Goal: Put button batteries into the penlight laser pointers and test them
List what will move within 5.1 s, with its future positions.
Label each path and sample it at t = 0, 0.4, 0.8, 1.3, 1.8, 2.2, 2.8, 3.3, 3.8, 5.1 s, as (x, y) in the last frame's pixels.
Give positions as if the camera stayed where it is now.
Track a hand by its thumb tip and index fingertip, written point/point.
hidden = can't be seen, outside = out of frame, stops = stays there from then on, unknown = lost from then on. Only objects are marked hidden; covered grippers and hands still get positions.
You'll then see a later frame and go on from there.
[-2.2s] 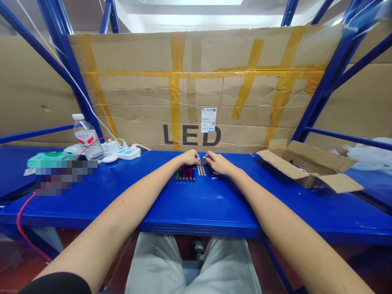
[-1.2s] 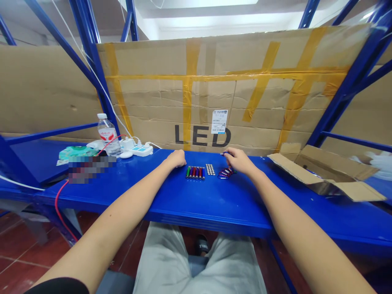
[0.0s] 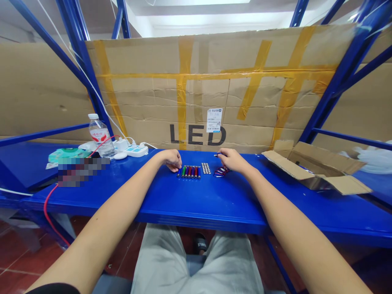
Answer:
metal keychain clip: (216, 155) (216, 156) (212, 156) (206, 155) (205, 153) (205, 153) (208, 149) hidden hidden (236, 168)
left hand: (181, 170)/(182, 166) (182, 170)/(182, 167) (195, 154)/(196, 151) (205, 157)/(206, 157) (204, 155)/(204, 154) (204, 156)/(205, 154) (204, 155)/(202, 154) (178, 164)/(178, 164) (178, 165)/(180, 166) (180, 162)/(179, 163)
right hand: (219, 155)/(219, 159) (218, 155)/(218, 160) (213, 156)/(214, 160) (205, 160)/(201, 156) (206, 158)/(198, 150) (208, 159)/(201, 154) (212, 154)/(208, 146) (240, 163)/(240, 163) (239, 166)/(241, 165) (238, 168)/(238, 170)

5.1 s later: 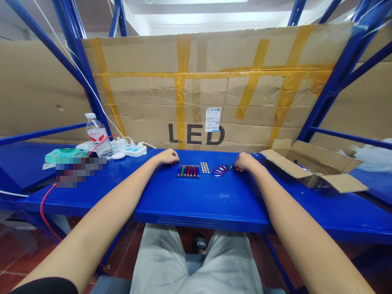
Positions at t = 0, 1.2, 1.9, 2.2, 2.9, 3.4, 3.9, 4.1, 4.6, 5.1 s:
blue penlight laser pointer: (198, 171) (198, 171) (198, 171) (198, 171) (200, 173) (210, 181) (215, 182) stops
left hand: (179, 162)/(178, 162) (177, 160)/(177, 160) (178, 156)/(179, 158) (198, 156)/(199, 165) (200, 156)/(199, 168) (196, 151)/(196, 161) (203, 163)/(203, 167) (205, 169)/(207, 172) (197, 161)/(207, 163) (197, 163)/(206, 164)
right hand: (237, 167)/(236, 169) (243, 165)/(238, 165) (241, 162)/(238, 161) (213, 164)/(203, 169) (210, 172)/(199, 179) (211, 177)/(206, 184) (218, 190)/(221, 184) (221, 188)/(222, 184) stops

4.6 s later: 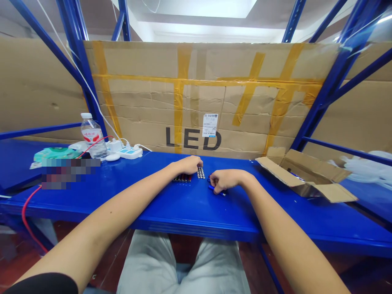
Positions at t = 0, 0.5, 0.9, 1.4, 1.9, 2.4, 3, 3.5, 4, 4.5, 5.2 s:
blue penlight laser pointer: (211, 187) (211, 187) (210, 181) (206, 171) (208, 166) (207, 164) (208, 164) stops
silver button battery: hidden hidden (193, 164) (194, 162) (197, 155) (205, 158) (207, 159) hidden hidden hidden hidden
silver button battery: hidden hidden (196, 164) (196, 164) (196, 164) hidden hidden hidden (198, 162) (197, 164) (209, 158)
left hand: (193, 166)/(203, 168) (193, 167)/(202, 169) (189, 160)/(196, 161) (191, 165)/(193, 166) (197, 159)/(197, 160) (203, 164)/(202, 166) (203, 163)/(204, 163) (204, 162)/(206, 160) (194, 163)/(197, 164) (194, 166)/(195, 166) (208, 162)/(209, 164)
right hand: (218, 193)/(216, 189) (218, 193)/(216, 190) (214, 188)/(214, 185) (206, 177)/(206, 173) (207, 170)/(208, 166) (210, 168)/(209, 166) (211, 169)/(210, 168) (210, 165)/(208, 163) (215, 166)/(208, 166) (215, 167)/(208, 167) (210, 167)/(209, 167)

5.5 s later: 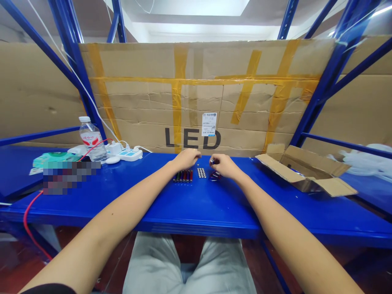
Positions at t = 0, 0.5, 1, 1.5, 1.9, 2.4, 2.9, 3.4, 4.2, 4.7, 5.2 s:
silver penlight end cap: hidden hidden hidden hidden hidden (186, 162) (204, 158) stops
silver button battery: (198, 164) (196, 164) (193, 162) (209, 156) hidden hidden hidden hidden hidden hidden hidden
left hand: (198, 158)/(202, 159) (192, 165)/(195, 167) (192, 164)/(193, 165) (209, 160)/(211, 161) (196, 153)/(201, 153) (186, 166)/(186, 166) (204, 159)/(205, 159) (206, 158)/(205, 160) stops
right hand: (214, 166)/(210, 166) (213, 167)/(208, 167) (213, 167)/(209, 167) (210, 168)/(209, 166) (211, 166)/(210, 164) (211, 167)/(208, 166) (209, 165)/(205, 166) (212, 162)/(209, 158) (211, 159)/(208, 159) stops

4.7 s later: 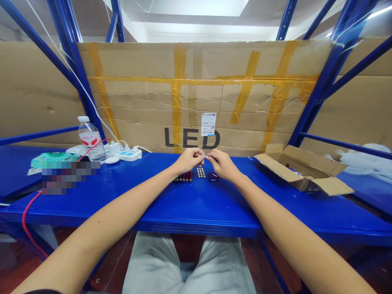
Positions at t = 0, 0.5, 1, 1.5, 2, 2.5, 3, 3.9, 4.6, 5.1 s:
blue penlight laser pointer: (208, 157) (209, 156) (209, 157) (209, 158) (210, 157) (207, 161) (196, 147) (207, 157) (204, 151) (202, 157)
metal keychain clip with chain: hidden hidden hidden hidden hidden hidden (213, 177) (218, 163) (212, 155) (212, 157)
left hand: (206, 157)/(205, 159) (206, 155)/(205, 159) (206, 158)/(205, 160) (207, 158)/(206, 160) (209, 159)/(210, 153) (210, 172)/(209, 153) (206, 148)/(197, 144) (213, 161)/(214, 160) (209, 153)/(206, 156) (210, 158)/(206, 161)
right hand: (208, 157)/(207, 162) (210, 158)/(209, 160) (207, 158)/(207, 161) (207, 158)/(207, 161) (207, 156)/(208, 157) (207, 154)/(211, 155) (214, 182)/(212, 181) (220, 164)/(220, 164) (211, 153)/(211, 153) (211, 158)/(217, 156)

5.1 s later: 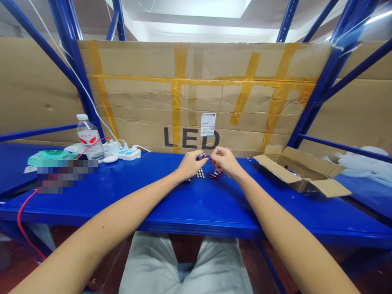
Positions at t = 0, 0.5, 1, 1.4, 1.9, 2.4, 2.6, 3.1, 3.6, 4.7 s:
blue penlight laser pointer: (202, 157) (204, 158) (203, 157) (201, 156) (207, 158) (210, 158) (212, 154) stops
metal keychain clip with chain: (211, 158) (210, 158) (209, 157) (214, 157) (215, 164) (223, 171) stops
left hand: (209, 158)/(205, 161) (206, 159)/(205, 157) (205, 158)/(204, 157) (202, 159)/(201, 153) (207, 158)/(208, 155) (182, 134)/(199, 141) (183, 135)/(199, 143) stops
right hand: (211, 158)/(216, 157) (210, 158)/(212, 160) (209, 158)/(211, 160) (214, 155)/(216, 156) (209, 159)/(207, 163) (210, 156)/(213, 159) stops

